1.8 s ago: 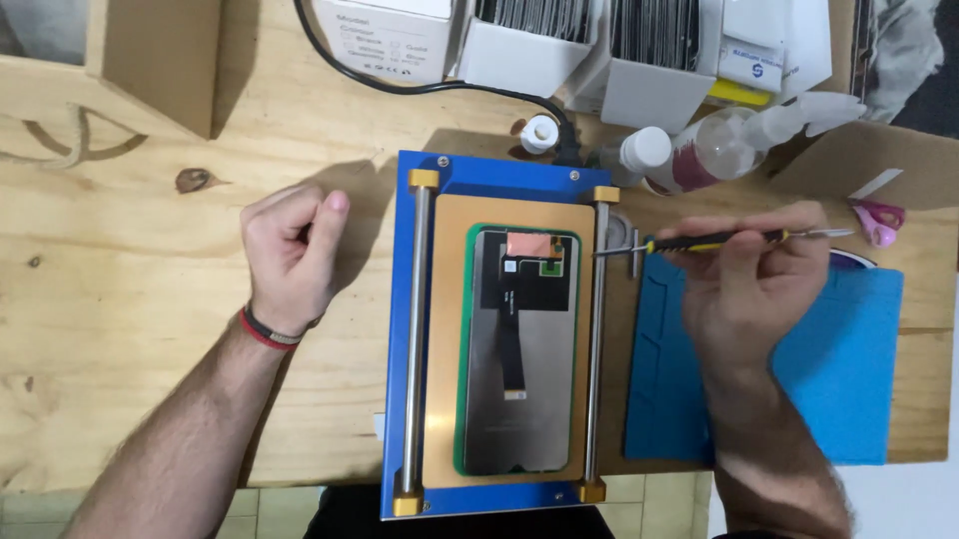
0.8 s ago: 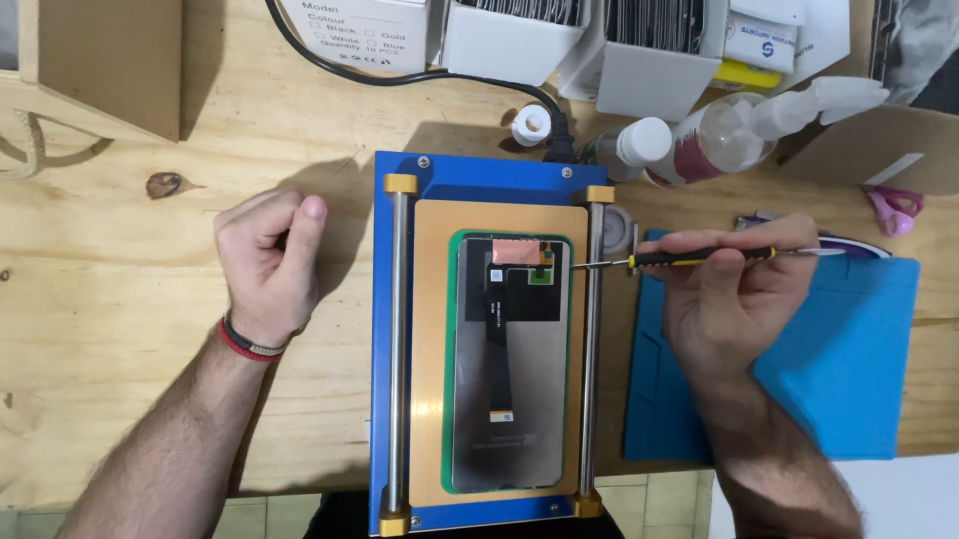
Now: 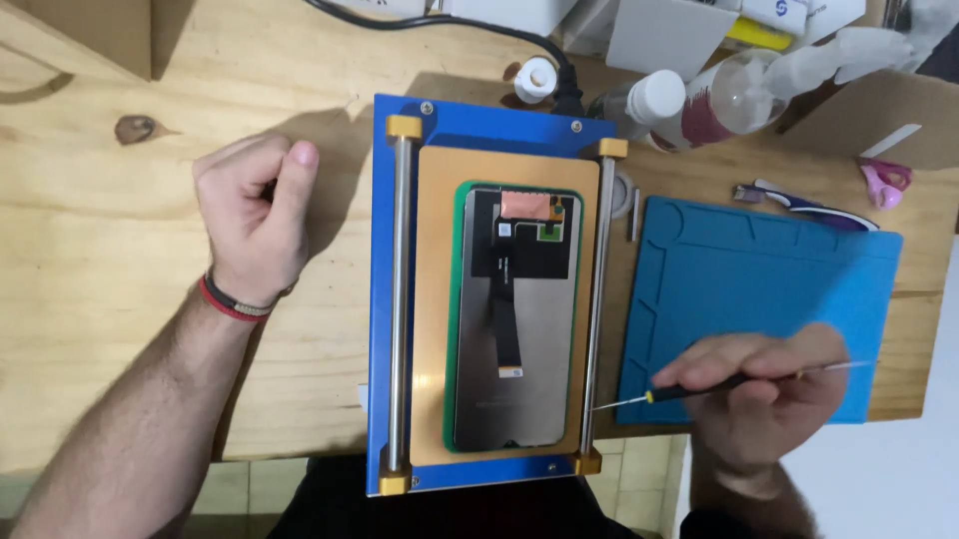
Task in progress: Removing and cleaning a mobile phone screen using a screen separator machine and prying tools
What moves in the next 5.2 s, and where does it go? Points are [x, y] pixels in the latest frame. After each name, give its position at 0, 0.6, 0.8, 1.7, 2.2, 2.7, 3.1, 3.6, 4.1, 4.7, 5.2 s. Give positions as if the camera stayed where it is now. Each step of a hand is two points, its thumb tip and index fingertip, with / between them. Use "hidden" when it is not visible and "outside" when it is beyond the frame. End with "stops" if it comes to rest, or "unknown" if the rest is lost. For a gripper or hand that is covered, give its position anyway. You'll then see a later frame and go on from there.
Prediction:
yellow and black pry tool: [722, 385] [716, 425] [719, 420] [779, 416] [587, 478] [542, 464] [573, 473] [615, 484] [659, 496] [598, 509] [620, 356]
left hand: [307, 141]/[266, 209] [312, 139]/[272, 207] [313, 138]/[274, 207] [311, 145]/[276, 211] [312, 146]/[285, 213] [315, 149]/[278, 213] stops
right hand: [760, 388]/[755, 363] [744, 437]/[747, 409] [750, 434]/[755, 407] [830, 434]/[811, 408] [576, 517]/[566, 461] [529, 500]/[520, 450] [914, 477]/[869, 474] [738, 420]/[670, 393] outside/[613, 458] [577, 538]/[556, 476] [635, 376]/[597, 329]

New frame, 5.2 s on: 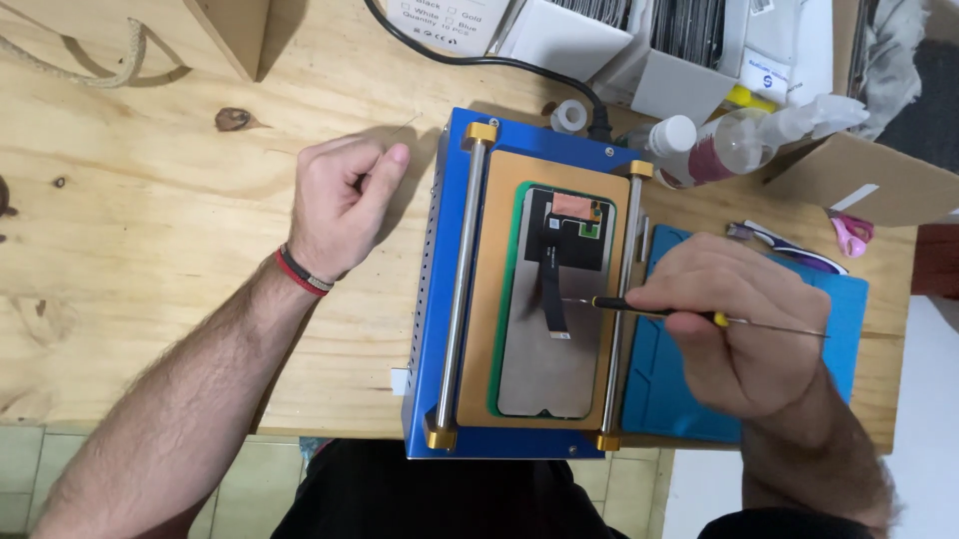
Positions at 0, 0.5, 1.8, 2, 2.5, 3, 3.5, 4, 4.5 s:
yellow and black pry tool: [662, 311] [656, 307] [734, 193] [654, 172] [621, 152] [727, 191] [708, 185] [813, 292] hidden
left hand: [401, 148]/[355, 198] [402, 146]/[355, 197] [400, 149]/[357, 196] [402, 153]/[357, 196] [404, 155]/[360, 199] [401, 150]/[372, 202] [399, 150]/[371, 202] [405, 157]/[363, 202] [418, 164]/[378, 208]
right hand: [680, 318]/[639, 297] [672, 310]/[635, 295] [757, 184]/[683, 184] [667, 162]/[617, 165] [612, 133]/[588, 162] [742, 165]/[688, 182] [711, 164]/[679, 183] [853, 286]/[803, 271] [892, 316]/[838, 304]

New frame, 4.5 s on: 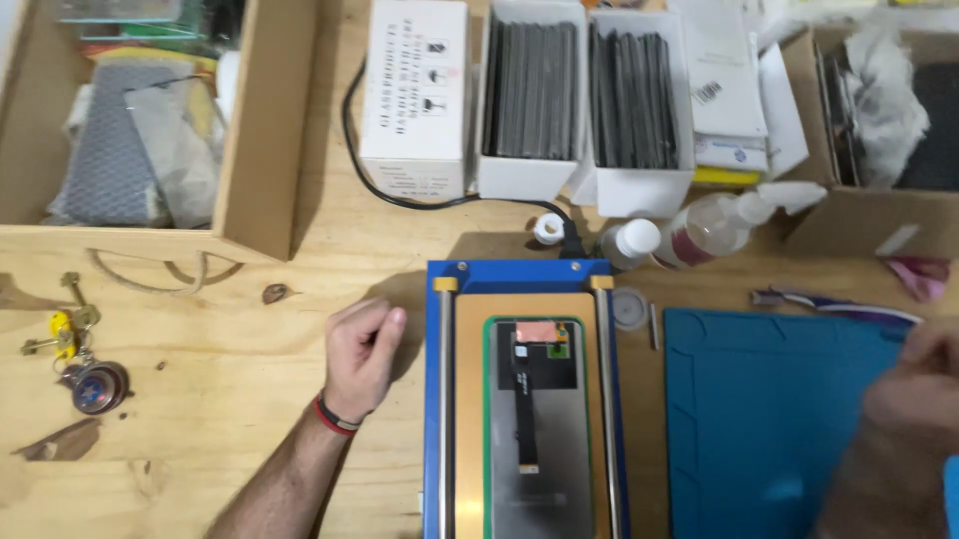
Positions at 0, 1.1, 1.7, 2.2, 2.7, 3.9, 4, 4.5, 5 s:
yellow and black pry tool: hidden [745, 311] [749, 336] stops
small white spool of cutting wire: [629, 310] [629, 310] [635, 311] [662, 331] [532, 279] [417, 335] [414, 345] [382, 357] [365, 350]
short metal rod (wire handle): [653, 326] [653, 326] hidden hidden hidden [697, 350] [702, 366] [706, 390] [724, 390]
left hand: [400, 310]/[375, 351] outside/[610, 347] [489, 507]/[484, 351] [622, 384]/[619, 301] [527, 279]/[528, 274] [423, 347]/[432, 311] [416, 346]/[432, 324] [425, 376]/[413, 368] [409, 347]/[404, 356]
right hand: outside/[915, 361] [733, 325]/[762, 319] [622, 329]/[651, 303] [651, 345]/[690, 310] [571, 300]/[578, 283] [691, 322]/[691, 326] [695, 335]/[695, 337] [697, 357]/[690, 358] [720, 363]/[712, 355]

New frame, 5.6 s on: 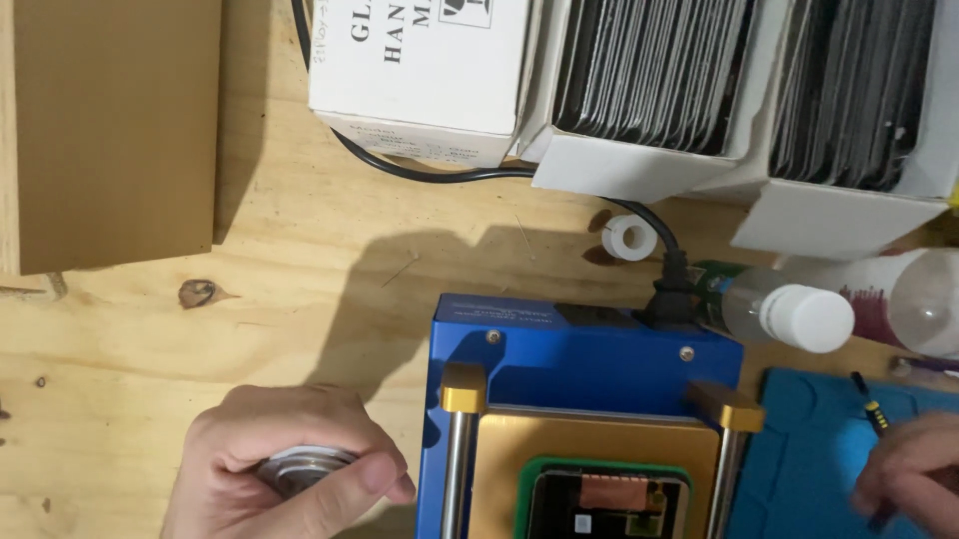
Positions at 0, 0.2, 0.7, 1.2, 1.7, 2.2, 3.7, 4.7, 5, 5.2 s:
small white spool of cutting wire: [312, 476] [321, 465] [321, 475] [323, 475] [326, 473] [317, 469] [329, 453] [348, 452] [354, 446] [350, 441]
short metal rod (wire handle): [883, 515] hidden hidden hidden hidden hidden [822, 533] [783, 483] [776, 483] [774, 486]
left hand: [402, 460]/[405, 491] [410, 456]/[405, 490] [418, 468]/[405, 499] [419, 469]/[402, 502] [418, 465]/[405, 502] [416, 459]/[370, 492] [389, 441]/[391, 465] [388, 426]/[388, 453] [396, 419]/[397, 438] [392, 414]/[397, 437]
right hand: [869, 469]/[869, 514] [863, 475]/[873, 520] [897, 515]/[902, 534] [911, 527]/[924, 527] [895, 510]/outside [880, 499]/[878, 512] [783, 470]/[788, 482] [782, 435]/[773, 441] [773, 433]/[770, 438] [767, 442]/[768, 442]

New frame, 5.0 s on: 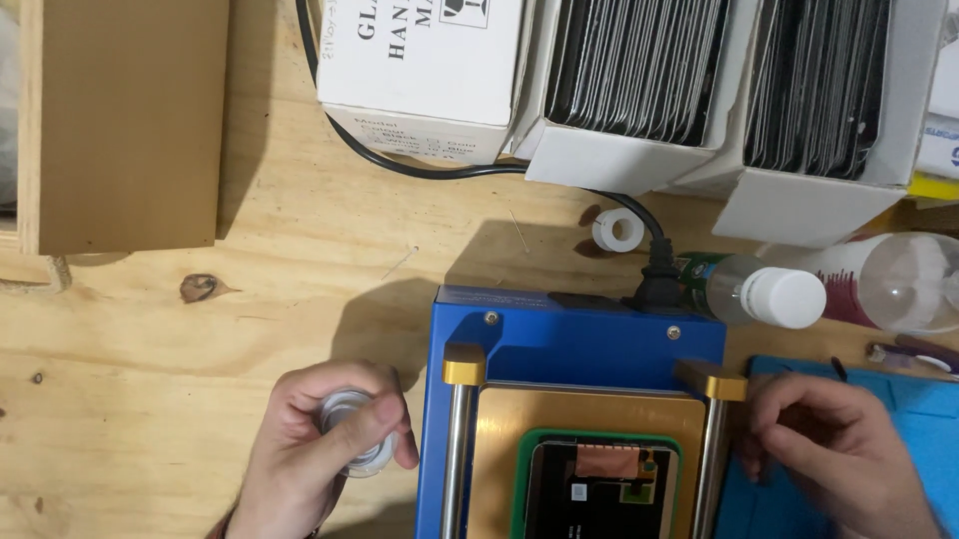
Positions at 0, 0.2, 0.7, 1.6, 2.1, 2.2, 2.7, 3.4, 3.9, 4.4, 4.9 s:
small white spool of cutting wire: [357, 431] [353, 428] [348, 428] [339, 430] [336, 427] [337, 428] [335, 432] [352, 445] [341, 444] stops
short metal rod (wire handle): [764, 470] [762, 472] [755, 478] [743, 480] [739, 482] [736, 482] [737, 484] hidden hidden [722, 484] [722, 485]
left hand: [397, 405]/[398, 424] [393, 401]/[398, 424] [384, 403]/[388, 425] [367, 404]/[378, 409] [361, 400]/[370, 410] [362, 401]/[372, 409] [358, 409]/[368, 417] [381, 414]/[387, 422] [369, 417]/[376, 418] [355, 421]/[370, 416] [354, 419]/[365, 414]
right hand: [760, 422]/[757, 427] [754, 428]/[755, 430] [743, 438]/[740, 440] [725, 444]/[722, 441] [719, 445]/[718, 447] [713, 446]/[711, 446] [718, 448]/[717, 446] [710, 437]/[704, 433] [720, 439]/[713, 434] [699, 446]/[698, 454] [704, 450]/[700, 449]

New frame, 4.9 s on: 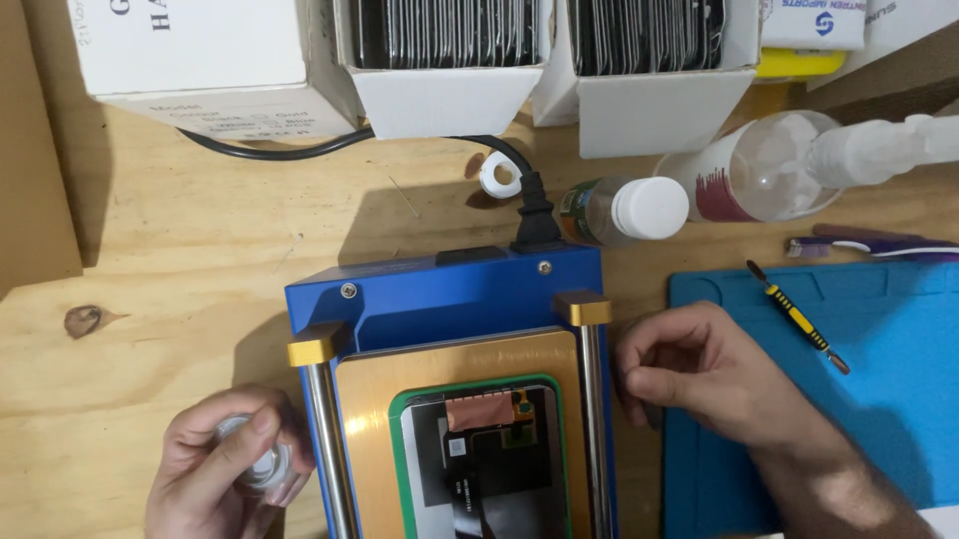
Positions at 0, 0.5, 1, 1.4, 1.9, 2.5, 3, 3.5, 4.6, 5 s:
small white spool of cutting wire: [252, 451] [207, 463] [214, 458] [223, 466] [241, 468] [274, 455] [254, 452] [222, 466] [245, 458] [250, 469]
short metal rod (wire handle): [653, 413] [697, 419] [699, 415] [702, 406] [718, 398] [732, 398] [740, 390] [715, 407] [661, 432] [668, 437]
left hand: [267, 422]/[278, 415] [217, 440]/[245, 448] [223, 431]/[246, 460] [235, 441]/[260, 469] [255, 446]/[271, 432] [293, 425]/[299, 413] [280, 416]/[294, 418] [242, 429]/[255, 428] [257, 416]/[275, 448] [265, 435]/[286, 458]
right hand: [631, 383]/[632, 382] [643, 373]/[646, 382] [642, 372]/[650, 375] [644, 366]/[651, 368] [658, 354]/[664, 363] [689, 347]/[698, 360] [699, 337]/[705, 349] [672, 355]/[675, 359] [628, 394]/[628, 395] [636, 401]/[637, 405]

